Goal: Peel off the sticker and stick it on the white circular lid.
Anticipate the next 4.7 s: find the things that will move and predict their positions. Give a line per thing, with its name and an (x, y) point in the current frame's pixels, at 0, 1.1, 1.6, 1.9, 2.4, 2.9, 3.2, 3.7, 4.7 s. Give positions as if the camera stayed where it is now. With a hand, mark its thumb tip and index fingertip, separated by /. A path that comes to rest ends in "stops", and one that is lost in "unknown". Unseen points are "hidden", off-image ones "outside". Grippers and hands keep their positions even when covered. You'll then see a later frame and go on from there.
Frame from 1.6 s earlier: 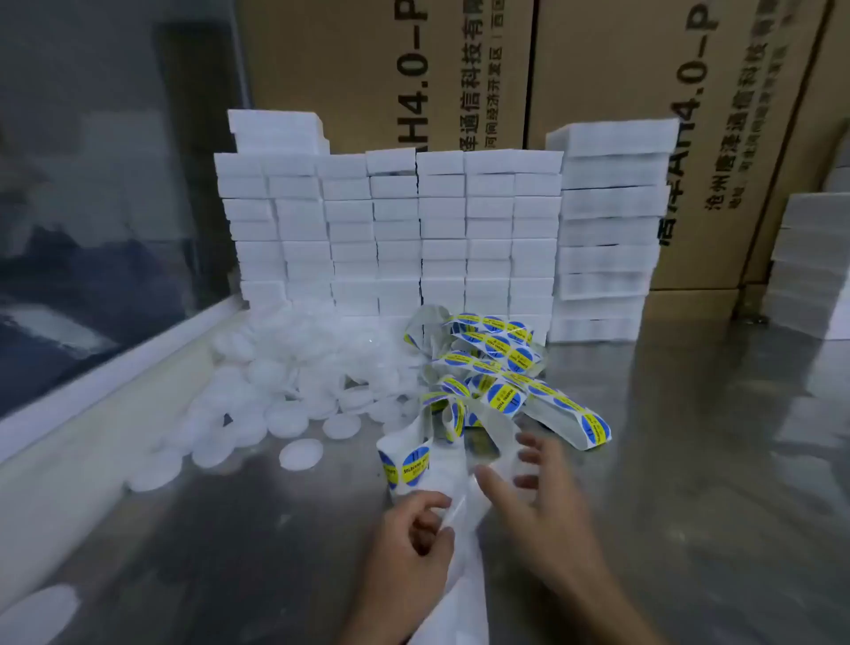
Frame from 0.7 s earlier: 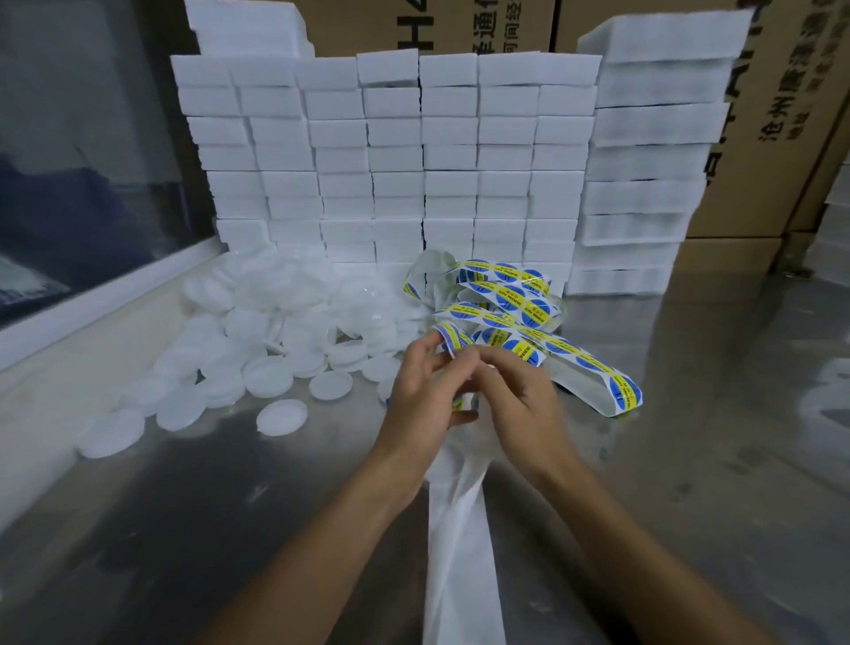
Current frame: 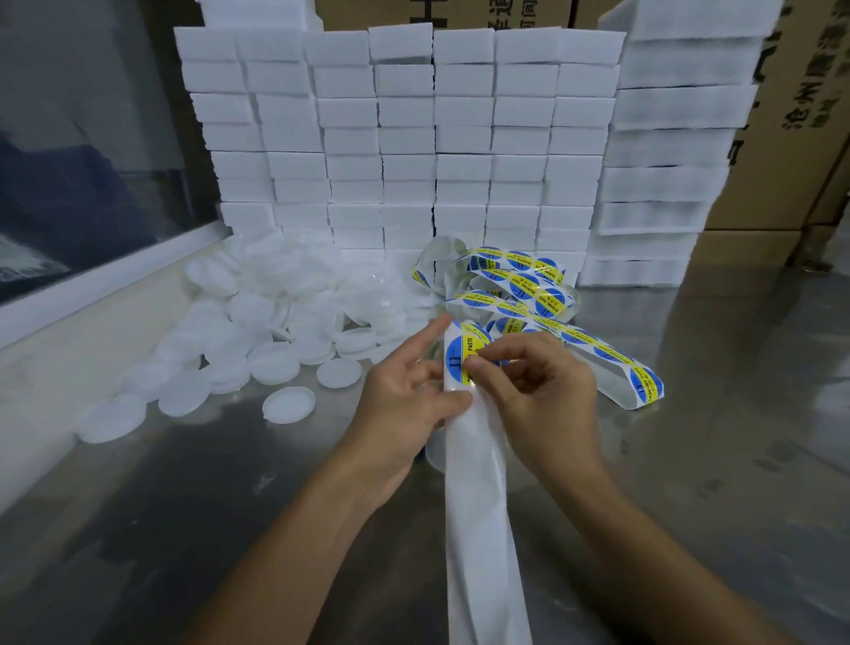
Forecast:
white round lid with printed label: (288, 404) (288, 404) (297, 398) (302, 394) (379, 323) (400, 327) (461, 385) (501, 404) (534, 434)
white round lid: (339, 372) (339, 372) (339, 372) (339, 372) (339, 372) (339, 372) (339, 372) (351, 360) (375, 334)
round blue and yellow sticker: (466, 358) (496, 339) (513, 313) (501, 318) (495, 318) (496, 318) (505, 317) (512, 316) (521, 324)
left hand: (471, 394)/(457, 315) (444, 373)/(449, 353) (311, 403)/(294, 388) (296, 401)/(291, 410) (340, 325)/(344, 315) (382, 338)/(373, 324) (443, 391)/(457, 383) (399, 350)/(405, 351) (347, 339)/(345, 325)
right hand: (470, 357)/(481, 359) (517, 345)/(515, 359) (526, 330)/(528, 324) (508, 340)/(524, 316) (513, 335)/(514, 329) (513, 331)/(512, 333) (520, 329)/(523, 329) (495, 361)/(523, 330) (533, 333)/(533, 336)

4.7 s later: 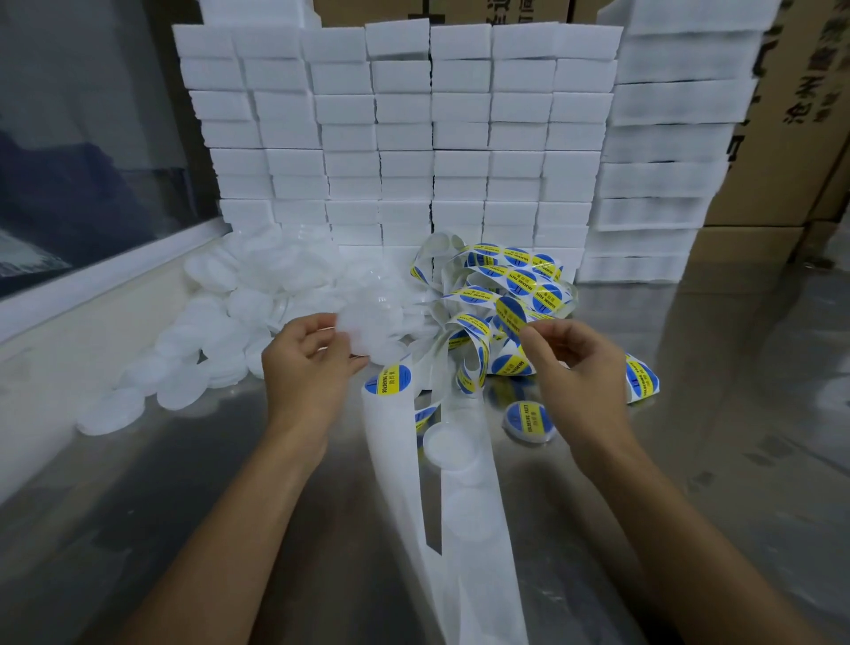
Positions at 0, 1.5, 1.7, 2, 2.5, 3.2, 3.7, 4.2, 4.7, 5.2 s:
long backing strip of blue and yellow stickers: (462, 352) (462, 352) (462, 352) (462, 352) (462, 352) (462, 352) (462, 352) (462, 352) (469, 361) (447, 371)
white round lid: (368, 328) (442, 342) (458, 345) (450, 336) (463, 359) (451, 345) (458, 354) (515, 339) (669, 376) (689, 385)
round blue and yellow sticker: (513, 318) (449, 344) (463, 346) (454, 335) (470, 357) (453, 345) (459, 354) (517, 338) (670, 373) (689, 382)
round blue and yellow sticker: (388, 380) hidden hidden hidden hidden hidden hidden hidden (376, 383) (426, 367)
left hand: (341, 333)/(338, 319) (429, 354)/(417, 339) (449, 361)/(437, 342) (450, 359)/(450, 319) (466, 383)/(472, 336) (434, 357)/(445, 333) (437, 358)/(442, 346) (427, 343)/(429, 341) (403, 381)/(380, 362) (470, 384)/(434, 339)
right hand: (525, 328)/(525, 330) (471, 346)/(472, 345) (477, 344)/(481, 344) (454, 348)/(462, 325) (465, 335)/(482, 355) (449, 367)/(466, 330) (462, 351)/(473, 335) (495, 348)/(510, 324) (673, 390)/(665, 388) (471, 359)/(464, 357)

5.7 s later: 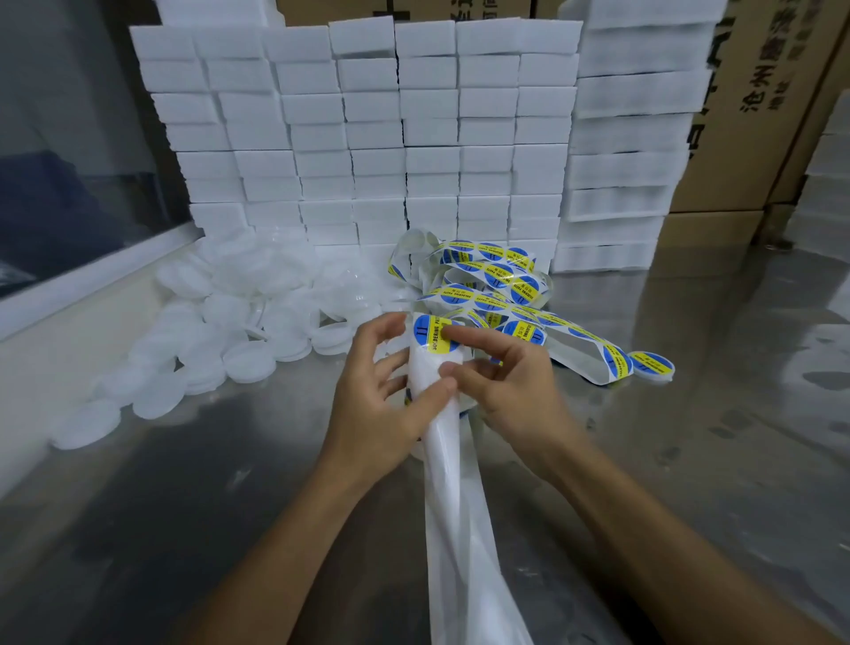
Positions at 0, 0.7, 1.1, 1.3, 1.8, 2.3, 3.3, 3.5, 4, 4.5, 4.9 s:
long backing strip of blue and yellow stickers: (436, 359) (435, 375) (435, 378) (427, 380) (428, 369) (423, 422) stops
white round lid: (85, 424) (85, 424) (85, 424) (85, 424) (85, 424) (165, 402) (326, 357) (348, 345) (389, 339) (394, 343) (400, 345)
round blue and yellow sticker: (436, 334) (428, 348) (433, 354) (426, 353) (478, 326) (484, 305) (458, 320) (456, 313) (412, 334) (406, 343) (408, 347)
left hand: (452, 383)/(415, 319) (420, 371)/(402, 329) (426, 380)/(412, 335) (429, 375)/(413, 333) (408, 369)/(398, 334) (199, 403)/(121, 411) (321, 364)/(323, 357) (334, 350)/(325, 341) (376, 358)/(374, 340) (382, 359)/(380, 343) (391, 366)/(380, 347)
right hand: (446, 369)/(443, 333) (439, 361)/(436, 348) (455, 353)/(454, 361) (435, 372)/(435, 365) (498, 322)/(495, 324) (500, 314)/(498, 309) (479, 328)/(483, 314) (471, 326)/(476, 323) (436, 336)/(434, 337) (433, 346)/(431, 344) (436, 349)/(433, 347)

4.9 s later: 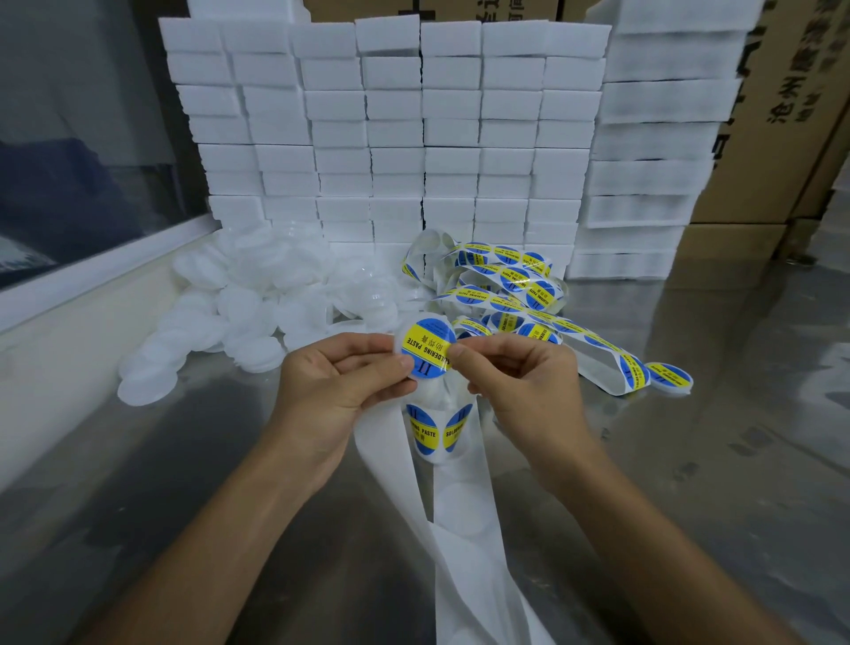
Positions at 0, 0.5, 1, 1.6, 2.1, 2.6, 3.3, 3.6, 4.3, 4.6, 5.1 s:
long backing strip of blue and yellow stickers: (445, 396) (445, 396) (445, 396) (445, 396) (445, 396) (445, 396) (451, 381) (452, 382) (466, 361) (449, 374) (435, 371)
white round lid: (425, 344) (438, 337) (459, 373) (436, 359) (438, 358) (443, 356) (660, 373) (692, 383) stops
round blue and yellow sticker: (429, 347) (439, 338) (457, 373) (434, 359) (437, 358) (444, 355) (660, 370) (692, 380) stops
round blue and yellow sticker: hidden hidden hidden hidden hidden hidden hidden hidden (408, 361) (402, 354) (439, 357)
left hand: (409, 366)/(397, 346) (424, 375)/(410, 357) (432, 380)/(438, 340) (414, 365)/(412, 338) (414, 368)/(407, 339) (414, 360)/(411, 345) (389, 374)/(379, 373) (395, 374)/(386, 365) (412, 385)/(399, 364) (419, 387)/(398, 350) (446, 394)/(438, 335)
right hand: (453, 350)/(451, 348) (430, 356)/(431, 335) (448, 340)/(454, 356) (431, 367)/(439, 325) (448, 359)/(446, 329) (418, 378)/(449, 311) (648, 372)/(650, 372) (609, 329)/(604, 321) (481, 367)/(479, 320) (495, 365)/(495, 343) (426, 381)/(436, 347)

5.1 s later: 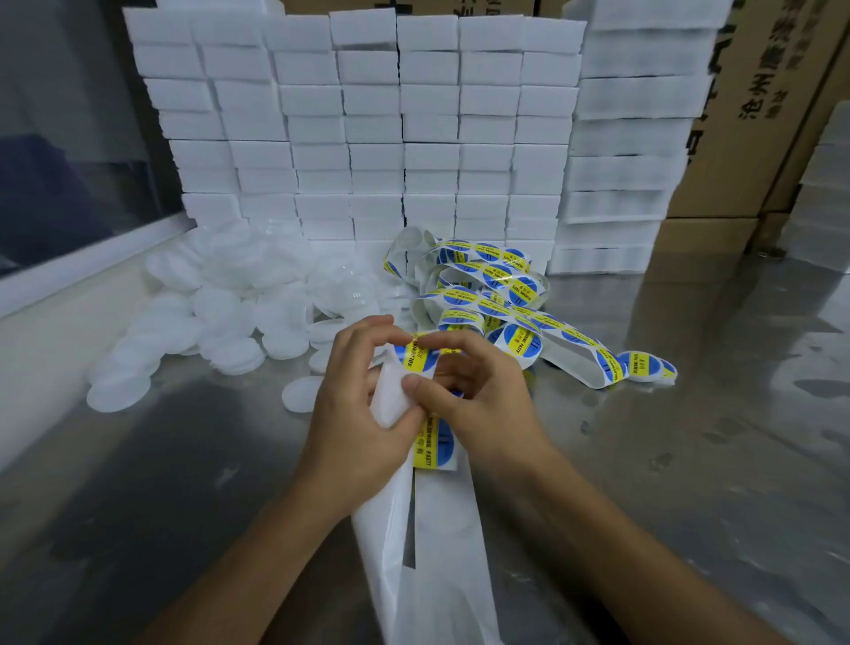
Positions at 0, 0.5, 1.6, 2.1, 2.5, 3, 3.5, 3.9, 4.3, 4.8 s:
long backing strip of blue and yellow stickers: (409, 370) (417, 383) (417, 400) stops
white round lid: (303, 394) (303, 394) hidden hidden (349, 341) (384, 351) (390, 352) (396, 356) (412, 353) (421, 365)
round blue and yellow sticker: (417, 355) (417, 357) (482, 308) (462, 317) (456, 322) (398, 350) (395, 353) (401, 357) (416, 354) (424, 366)
left hand: (425, 392)/(415, 333) (403, 372)/(405, 359) (323, 392)/(347, 383) (295, 371)/(303, 381) (329, 351)/(323, 335) (367, 353)/(357, 341) (372, 354)/(360, 344) (384, 361)/(375, 342) (399, 378)/(392, 347) (416, 387)/(419, 342)
right hand: (405, 379)/(415, 345) (431, 365)/(416, 340) (500, 322)/(493, 322) (476, 339)/(499, 308) (471, 330)/(473, 328) (424, 351)/(424, 350) (422, 352)/(422, 349) (427, 353)/(428, 351) (443, 340)/(446, 331) (428, 337)/(442, 345)

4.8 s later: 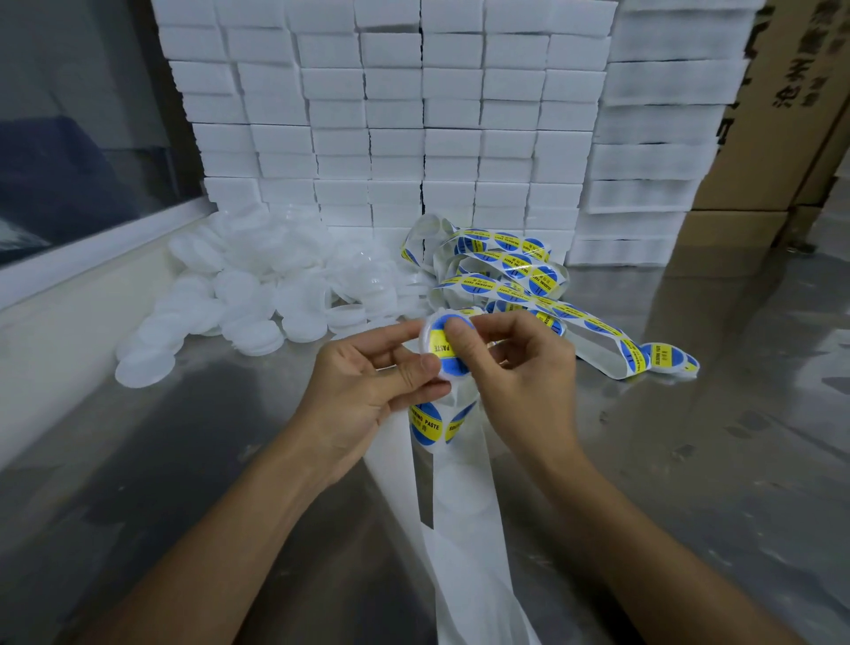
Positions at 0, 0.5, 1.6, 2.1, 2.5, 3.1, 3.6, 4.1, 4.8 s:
long backing strip of blue and yellow stickers: (446, 402) (446, 402) (446, 402) (476, 347) (477, 341) (470, 352) (489, 342) (488, 324) (461, 356)
white round lid: (448, 344) (431, 340) (526, 308) (647, 317) (633, 318) stops
round blue and yellow sticker: (450, 346) (433, 340) (527, 307) (649, 315) (633, 315) stops
left hand: (440, 368)/(443, 324) (413, 350)/(415, 328) (392, 349)/(384, 337) (393, 369)/(376, 363) (400, 366)/(386, 364) (402, 364)/(388, 361) (414, 352)/(413, 332) (469, 403)/(461, 323) (431, 359)/(429, 338)
right hand: (452, 319)/(464, 328) (439, 355)/(446, 314) (494, 322)/(513, 305) (629, 325)/(641, 324) (621, 325)/(628, 329) (622, 353)/(611, 368) (513, 308)/(511, 310) (461, 354)/(469, 299) (454, 355)/(453, 349)

